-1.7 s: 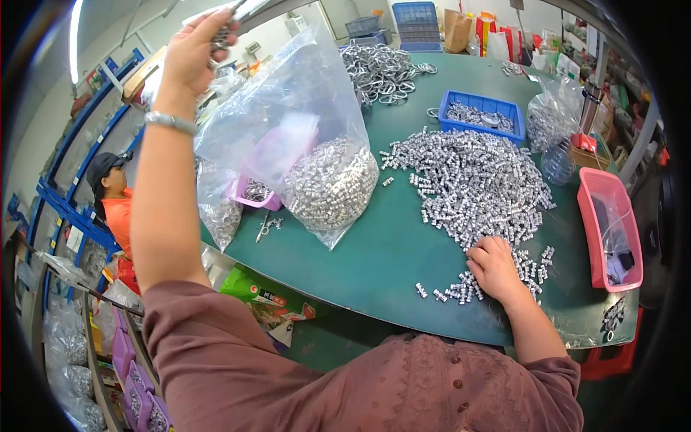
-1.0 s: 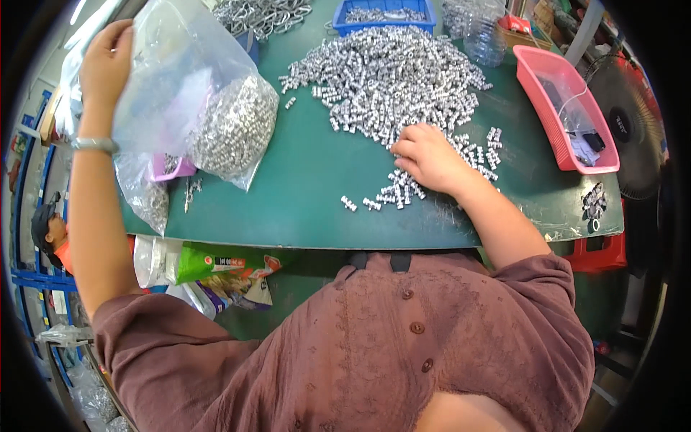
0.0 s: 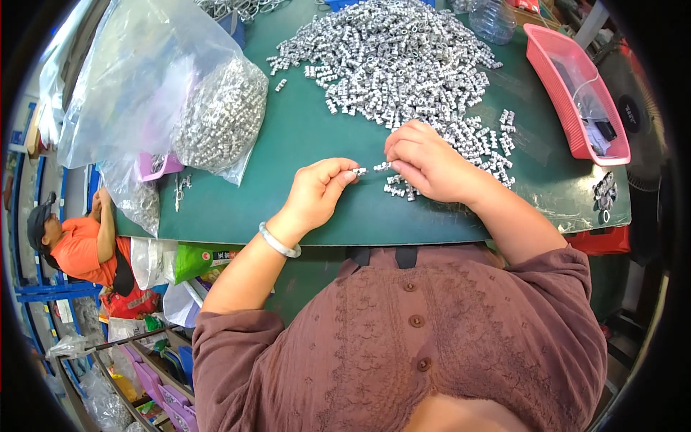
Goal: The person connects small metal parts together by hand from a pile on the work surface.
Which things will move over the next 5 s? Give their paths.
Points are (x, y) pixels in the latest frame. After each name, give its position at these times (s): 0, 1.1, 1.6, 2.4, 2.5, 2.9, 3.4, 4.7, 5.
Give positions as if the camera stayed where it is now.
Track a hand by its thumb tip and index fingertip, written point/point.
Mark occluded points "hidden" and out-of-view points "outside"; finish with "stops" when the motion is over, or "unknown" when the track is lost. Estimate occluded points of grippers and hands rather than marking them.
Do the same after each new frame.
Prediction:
bunch of small silver metal parts: (358, 172) (383, 140) (366, 136) (377, 142) (377, 143) (372, 135) (380, 155) (366, 145) (368, 148)
small ribbed silver metal part: (382, 166) (393, 124) hidden hidden hidden hidden hidden hidden hidden
left hand: (351, 175)/(355, 170) (381, 119)/(390, 121) (367, 116)/(376, 120) (383, 126)/(392, 125) (382, 126)/(392, 126) (368, 113)/(383, 114) (394, 134)/(401, 136) (378, 121)/(382, 124) (382, 125)/(386, 125)
right hand: (397, 168)/(396, 164) (424, 120)/(419, 120) (417, 149)/(417, 141) (431, 129)/(422, 119) (434, 129)/(424, 122) (429, 140)/(421, 131) (412, 145)/(409, 131) (410, 143)/(411, 133) (408, 139)/(408, 132)

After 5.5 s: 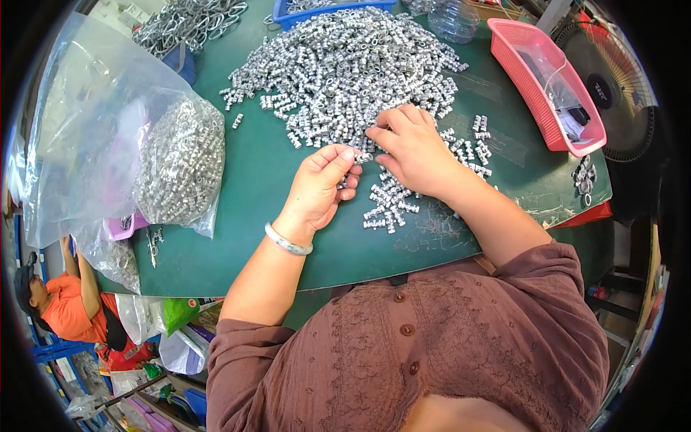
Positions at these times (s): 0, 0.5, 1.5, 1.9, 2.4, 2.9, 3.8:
small ribbed silver metal part: hidden hidden (367, 155) (365, 157) (369, 154) (382, 144) (397, 136)
left hand: (348, 150)/(357, 154) (327, 141)/(340, 141) (352, 154)/(356, 156) (350, 150)/(353, 158) (348, 149)/(359, 155) (333, 143)/(347, 145) (344, 148)/(354, 150)
right hand: (385, 156)/(376, 136) (385, 156)/(381, 154) (383, 159)/(382, 153) (378, 168)/(372, 147) (372, 171)/(371, 143) (391, 140)/(391, 132) (396, 144)/(394, 134)

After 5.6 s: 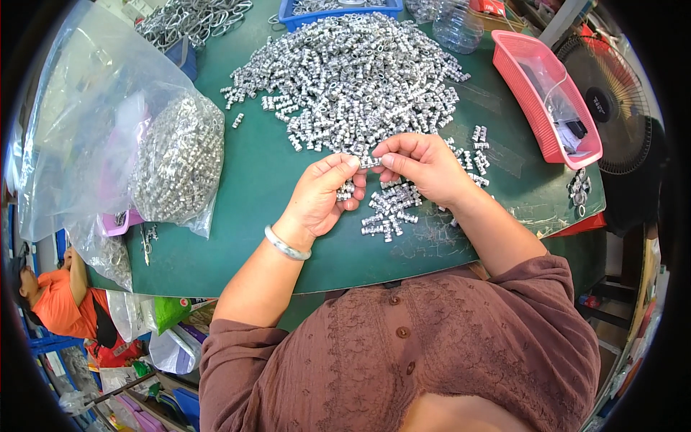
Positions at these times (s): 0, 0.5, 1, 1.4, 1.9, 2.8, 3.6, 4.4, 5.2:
bunch of small silver metal parts: (345, 190) (345, 190) (344, 190) (342, 185) (348, 185) (354, 206) (348, 195) (346, 174) (343, 165)
left hand: (353, 158)/(358, 169) (353, 158)/(359, 168) (351, 157)/(358, 167) (332, 144)/(362, 157) (327, 140)/(372, 154) (370, 222)/(364, 211) (358, 163)/(364, 165) (358, 167)/(361, 158) (350, 158)/(354, 153)
right hand: (385, 158)/(374, 155) (388, 155)/(377, 153) (382, 168)/(377, 162) (387, 161)/(382, 154) (388, 161)/(386, 153) (394, 157)/(390, 149) (384, 173)/(380, 160) (391, 163)/(388, 155) (393, 170)/(386, 162)

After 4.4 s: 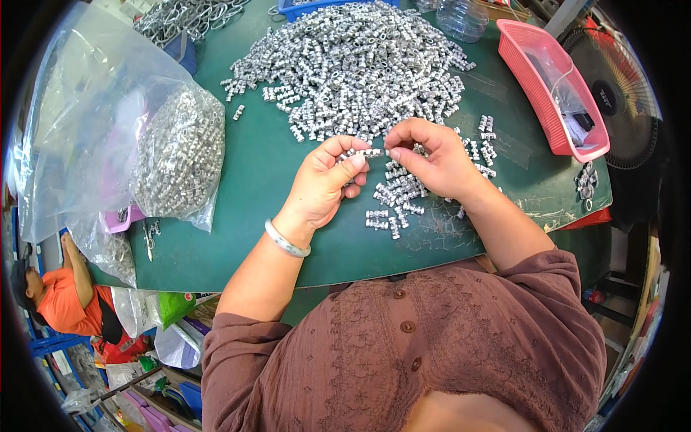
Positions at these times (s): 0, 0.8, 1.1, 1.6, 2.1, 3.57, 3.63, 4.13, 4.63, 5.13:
small ribbed silver metal part: hidden hidden hidden (393, 140) (390, 143) (379, 142) stops
right hand: (396, 153)/(392, 145) (398, 160)/(390, 152) (399, 168)/(393, 163) (402, 149)/(391, 131) (397, 152)/(391, 126) (395, 152)/(388, 138) stops

